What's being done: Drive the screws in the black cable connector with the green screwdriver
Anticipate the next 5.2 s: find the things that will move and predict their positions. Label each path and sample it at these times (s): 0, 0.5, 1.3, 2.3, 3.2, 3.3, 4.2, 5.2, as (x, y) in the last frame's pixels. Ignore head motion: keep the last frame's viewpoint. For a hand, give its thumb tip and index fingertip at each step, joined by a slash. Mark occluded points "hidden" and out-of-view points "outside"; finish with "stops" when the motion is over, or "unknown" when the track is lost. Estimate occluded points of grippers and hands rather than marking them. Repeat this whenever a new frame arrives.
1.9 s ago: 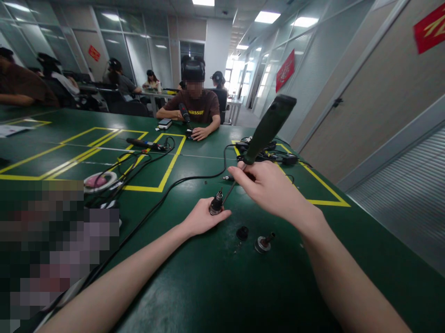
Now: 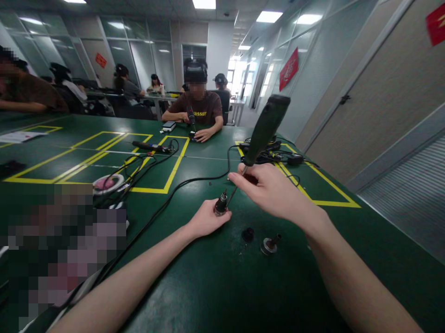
green screwdriver: (259, 141) (260, 141) (273, 147) (280, 150) (292, 157) (290, 156) (279, 147) (276, 145)
right hand: (228, 176)/(246, 190) (231, 175)/(249, 189) (232, 174)/(250, 193) (235, 183)/(254, 194) (228, 182)/(256, 193) (230, 185)/(256, 191) (227, 179)/(254, 192) (227, 180)/(252, 193)

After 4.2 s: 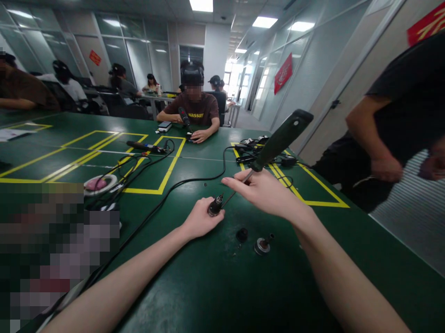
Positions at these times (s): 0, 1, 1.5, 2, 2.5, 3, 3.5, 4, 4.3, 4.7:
green screwdriver: (272, 149) (269, 147) (266, 146) (265, 146) (262, 145) (260, 144) (255, 143) (258, 143) (258, 144) (260, 146)

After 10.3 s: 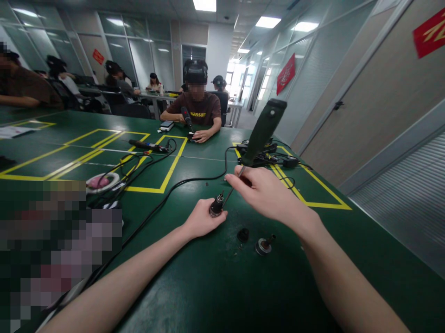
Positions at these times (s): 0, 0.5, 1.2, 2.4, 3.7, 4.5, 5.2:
green screwdriver: (256, 142) (255, 142) (263, 146) (254, 141) (259, 142) (265, 147) (257, 142)

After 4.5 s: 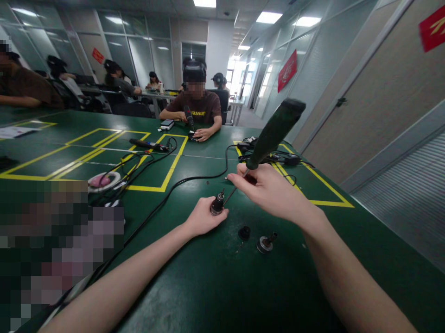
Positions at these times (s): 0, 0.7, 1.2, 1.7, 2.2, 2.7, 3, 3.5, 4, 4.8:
green screwdriver: (266, 144) (257, 140) (257, 139) (257, 139) (257, 141) (247, 140) (250, 139) (248, 138) (251, 138) (255, 139)
right hand: (228, 176)/(248, 188) (225, 172)/(242, 188) (225, 173)/(241, 188) (228, 176)/(244, 189) (228, 183)/(232, 189) (223, 186)/(231, 181) (222, 184)/(234, 181) (223, 182)/(227, 180) (225, 180)/(231, 162) (223, 177)/(237, 154)

